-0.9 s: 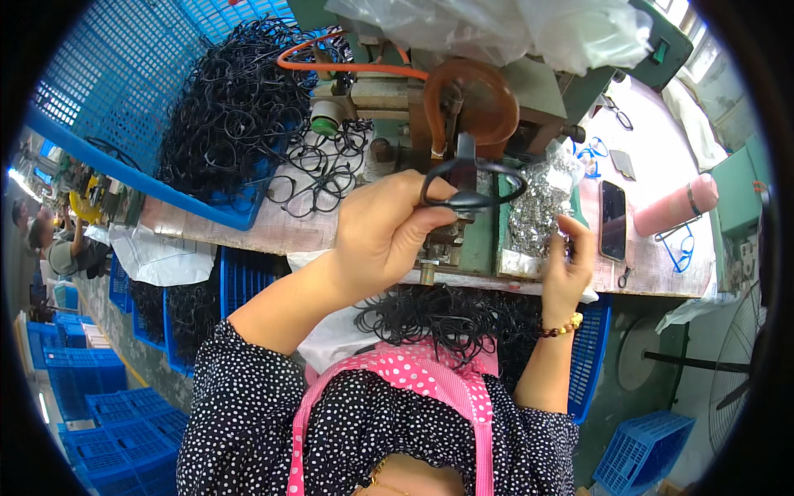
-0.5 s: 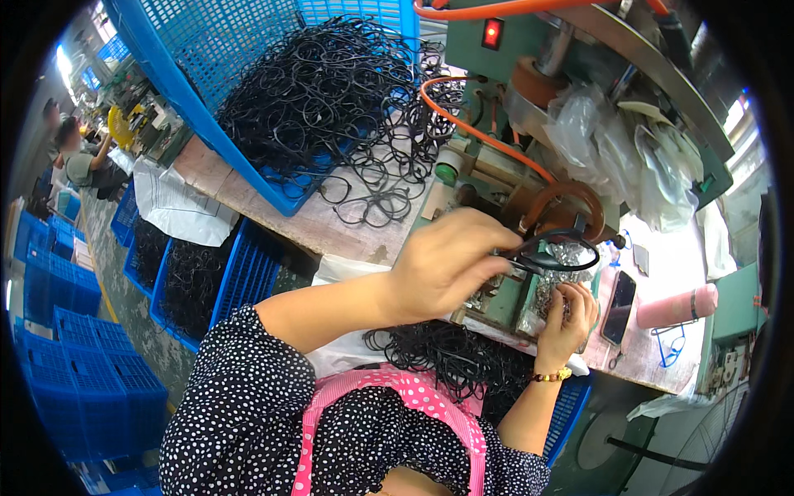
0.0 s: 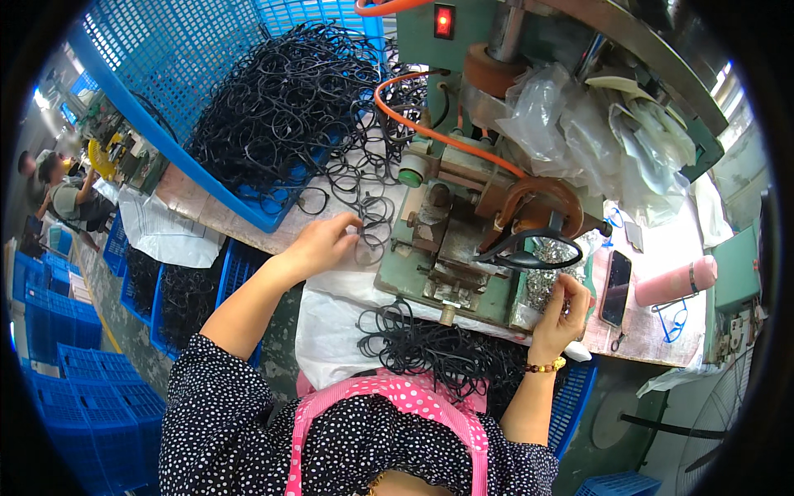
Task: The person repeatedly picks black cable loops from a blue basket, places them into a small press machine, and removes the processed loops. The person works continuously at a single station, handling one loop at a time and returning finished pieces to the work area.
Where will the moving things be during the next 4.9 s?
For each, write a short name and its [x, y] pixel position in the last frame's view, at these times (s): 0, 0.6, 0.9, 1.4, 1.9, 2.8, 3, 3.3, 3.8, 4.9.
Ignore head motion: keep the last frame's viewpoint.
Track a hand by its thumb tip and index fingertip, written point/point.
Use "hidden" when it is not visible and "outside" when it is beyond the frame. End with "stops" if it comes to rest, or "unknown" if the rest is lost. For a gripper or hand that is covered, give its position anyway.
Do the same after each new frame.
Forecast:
black eyeglass frame: hidden hidden hidden [350, 181] [400, 142] [504, 253] [504, 248] [519, 243] [540, 245] [540, 245]
left hand: [349, 232]/[354, 219] [318, 163]/[329, 149] [311, 147]/[317, 121] [351, 199]/[364, 180] [405, 165]/[408, 172] [482, 270]/[488, 251] [480, 268]/[487, 249] [483, 265]/[487, 242] [206, 249]/[190, 222] [311, 194]/[332, 177]
right hand: [559, 286]/[562, 279] [553, 289]/[553, 281] [555, 291]/[556, 283] [519, 266]/[528, 258] [483, 254]/[519, 222] [589, 292]/[597, 284] [551, 299]/[558, 289] [555, 289]/[557, 286] [568, 287]/[569, 283] [552, 278]/[559, 271]

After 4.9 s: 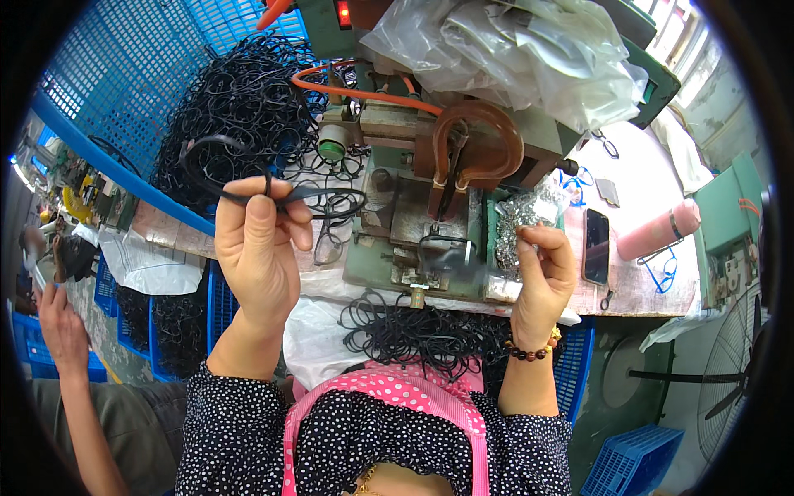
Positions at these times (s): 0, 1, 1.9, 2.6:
black eyeglass frame: [273, 187] [325, 148] [457, 216] [472, 214]
left hand: [251, 202]/[269, 183] [323, 170]/[335, 160] [440, 241]/[430, 225] [380, 252]/[398, 244]
right hand: [517, 245]/[522, 236] [432, 229]/[459, 188] [542, 266]/[549, 255] [535, 261]/[537, 257]

